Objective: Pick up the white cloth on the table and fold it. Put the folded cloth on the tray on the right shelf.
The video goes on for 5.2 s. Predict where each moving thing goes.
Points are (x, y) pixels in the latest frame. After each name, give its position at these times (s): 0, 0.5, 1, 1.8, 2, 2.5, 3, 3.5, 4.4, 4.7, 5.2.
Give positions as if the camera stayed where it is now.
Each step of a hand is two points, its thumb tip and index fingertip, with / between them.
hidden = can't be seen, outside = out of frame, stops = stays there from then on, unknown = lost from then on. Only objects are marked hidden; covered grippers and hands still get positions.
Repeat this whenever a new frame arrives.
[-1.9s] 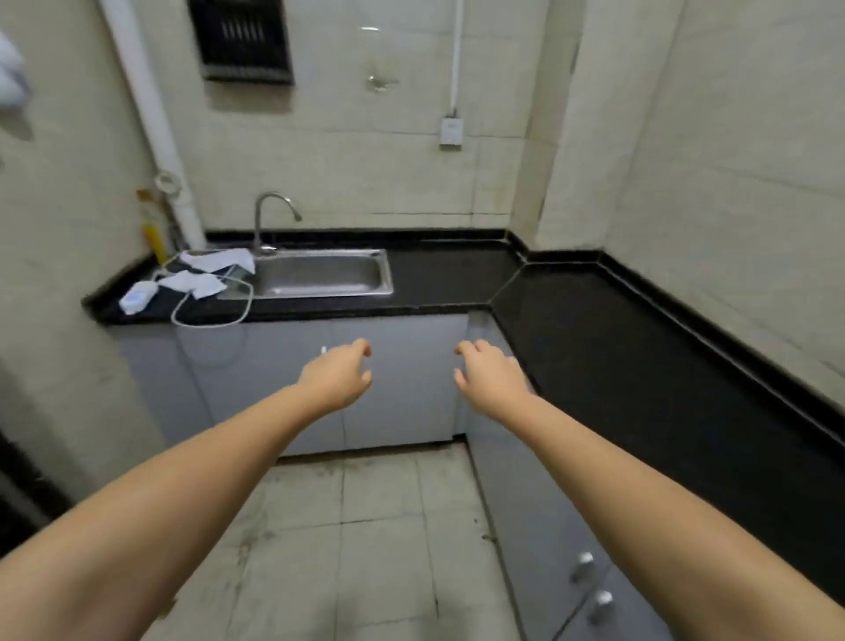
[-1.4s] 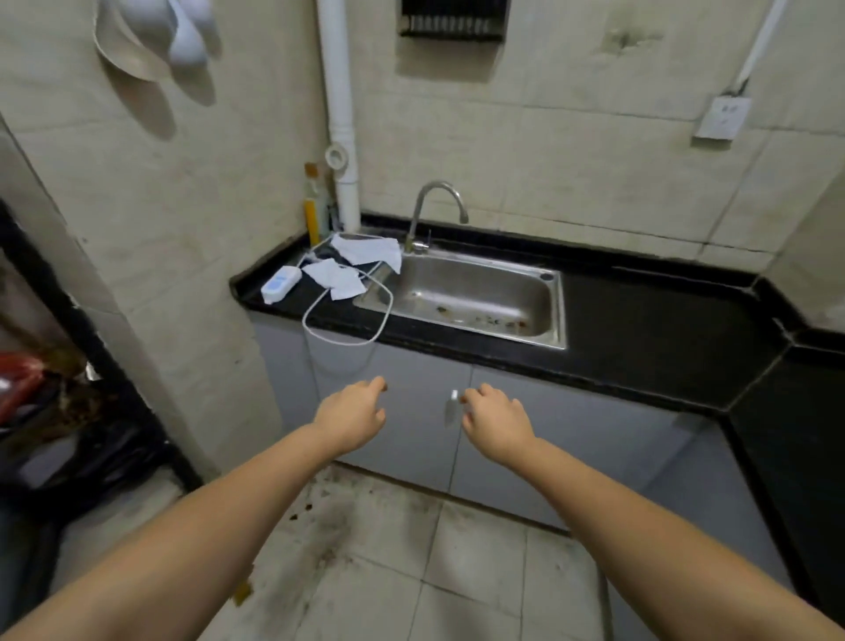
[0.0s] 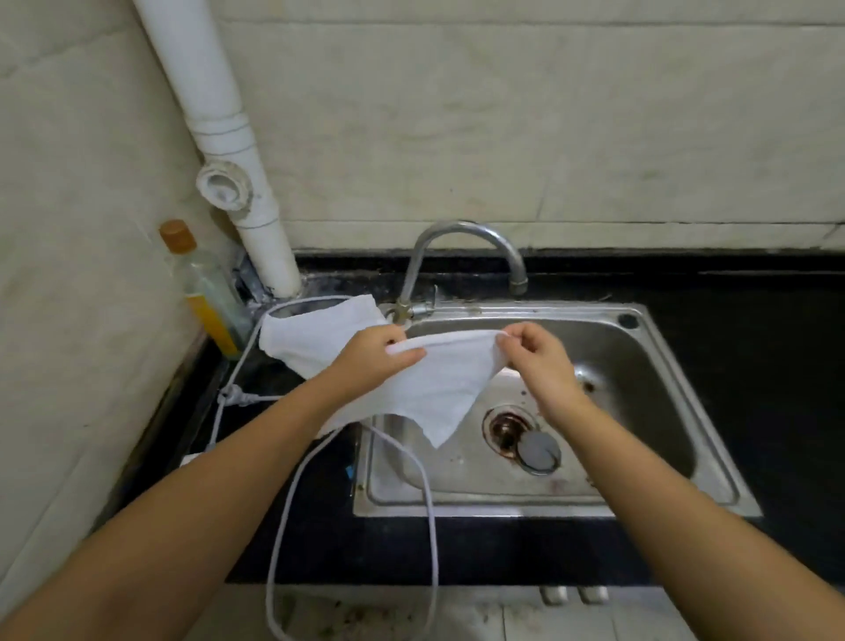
white cloth: (429, 379) outside outside outside outside outside outside outside (830, 440) outside outside
left hand: (421, 350)/(394, 359) (800, 298)/(786, 309) outside (778, 424)/(755, 408) (812, 447)/(748, 422) (809, 436)/(781, 419) outside outside (797, 422)/(766, 413) outside/(824, 392) outside
right hand: (498, 339)/(496, 346) outside outside outside (836, 414)/(818, 388) (814, 399)/(789, 384) outside outside outside outside outside

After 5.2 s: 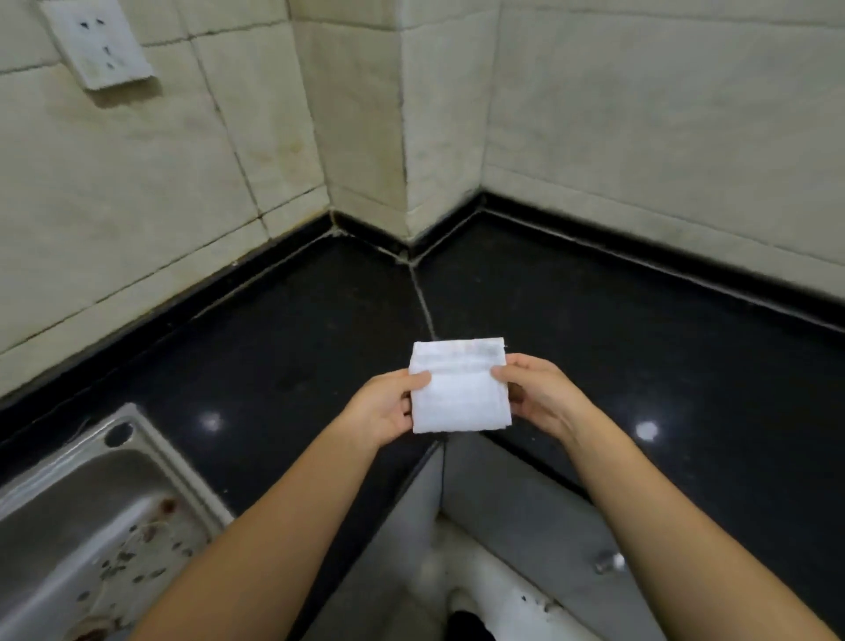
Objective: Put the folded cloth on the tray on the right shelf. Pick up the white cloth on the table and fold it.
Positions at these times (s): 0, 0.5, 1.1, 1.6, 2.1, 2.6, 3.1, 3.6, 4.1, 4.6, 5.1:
white cloth: (459, 385) outside hidden hidden hidden hidden hidden hidden hidden hidden hidden
left hand: (432, 381)/(436, 373) outside unknown
right hand: (493, 375)/(482, 369) outside unknown

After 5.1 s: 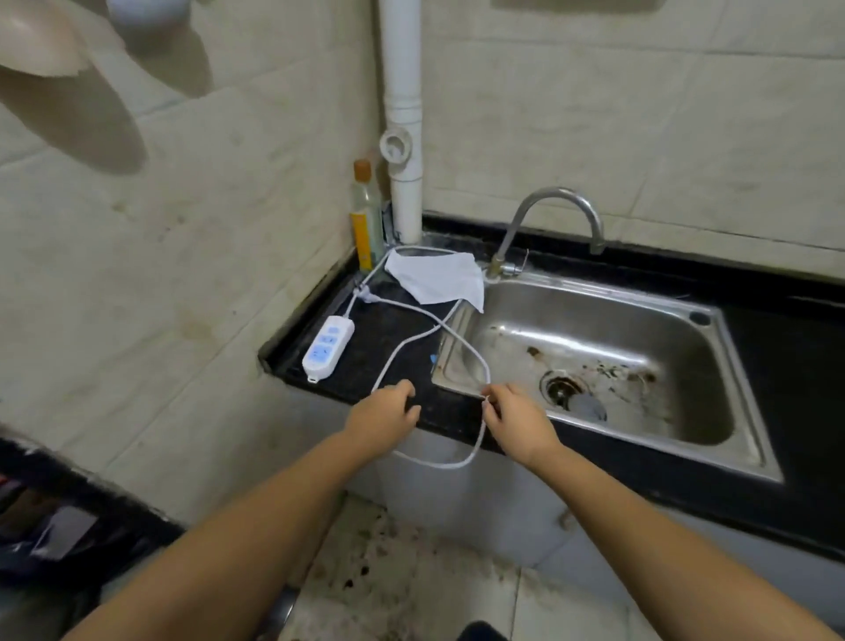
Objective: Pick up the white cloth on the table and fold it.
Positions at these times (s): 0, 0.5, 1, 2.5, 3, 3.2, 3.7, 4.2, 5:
white cloth: (438, 278) (437, 270) (436, 267) outside outside outside outside outside outside
left hand: (416, 405)/(409, 396) (433, 293)/(436, 292) (434, 280)/(431, 288) outside outside outside/(833, 410) outside/(815, 438) outside outside
right hand: (484, 403)/(482, 395) (456, 297)/(451, 291) (456, 270)/(455, 274) outside outside outside outside/(834, 414) outside outside

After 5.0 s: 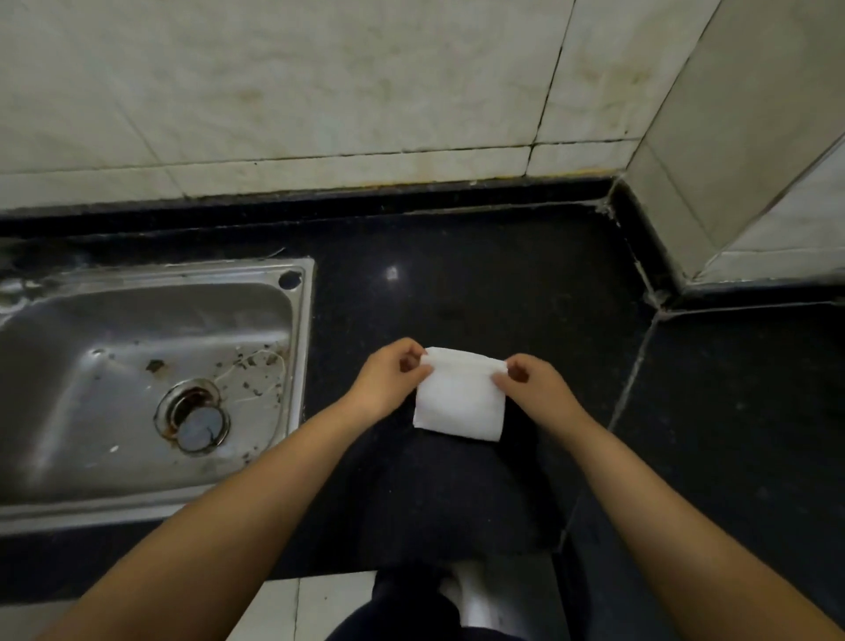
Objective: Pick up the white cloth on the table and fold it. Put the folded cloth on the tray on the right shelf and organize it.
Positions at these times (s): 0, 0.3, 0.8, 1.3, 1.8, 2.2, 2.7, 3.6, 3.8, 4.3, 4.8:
white cloth: (462, 394) (459, 385) (459, 383) (466, 395) outside hidden hidden hidden hidden hidden hidden
left hand: (428, 366)/(426, 364) (430, 347)/(426, 346) (432, 363)/(427, 365) (435, 367)/(432, 338) outside unknown
right hand: (493, 374)/(503, 385) (493, 355)/(499, 356) (484, 376)/(494, 372) (488, 402)/(487, 391) outside unknown

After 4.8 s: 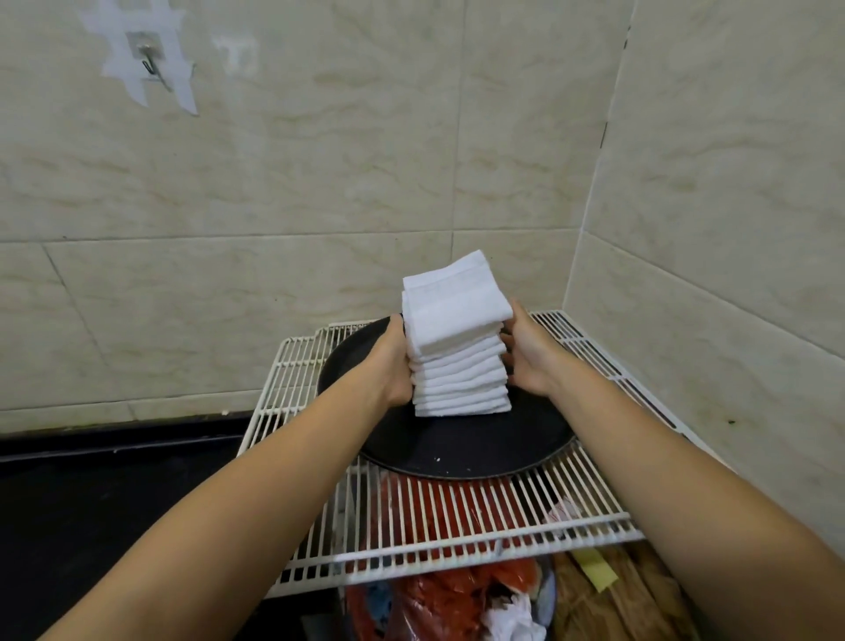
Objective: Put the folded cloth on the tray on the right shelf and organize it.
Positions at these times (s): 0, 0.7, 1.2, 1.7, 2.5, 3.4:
white cloth: (454, 299) (454, 299) (454, 299) (464, 306) (460, 308) (476, 310)
left hand: (410, 315)/(442, 338) (417, 320)/(454, 355) (404, 281)/(438, 313) (472, 296)/(470, 317) (448, 286)/(480, 324) (460, 306)/(475, 329)
right hand: (502, 296)/(468, 324) (515, 297)/(473, 322) (543, 334)/(525, 345) (520, 349)/(559, 363) (511, 349)/(551, 367) (501, 304)/(476, 326)

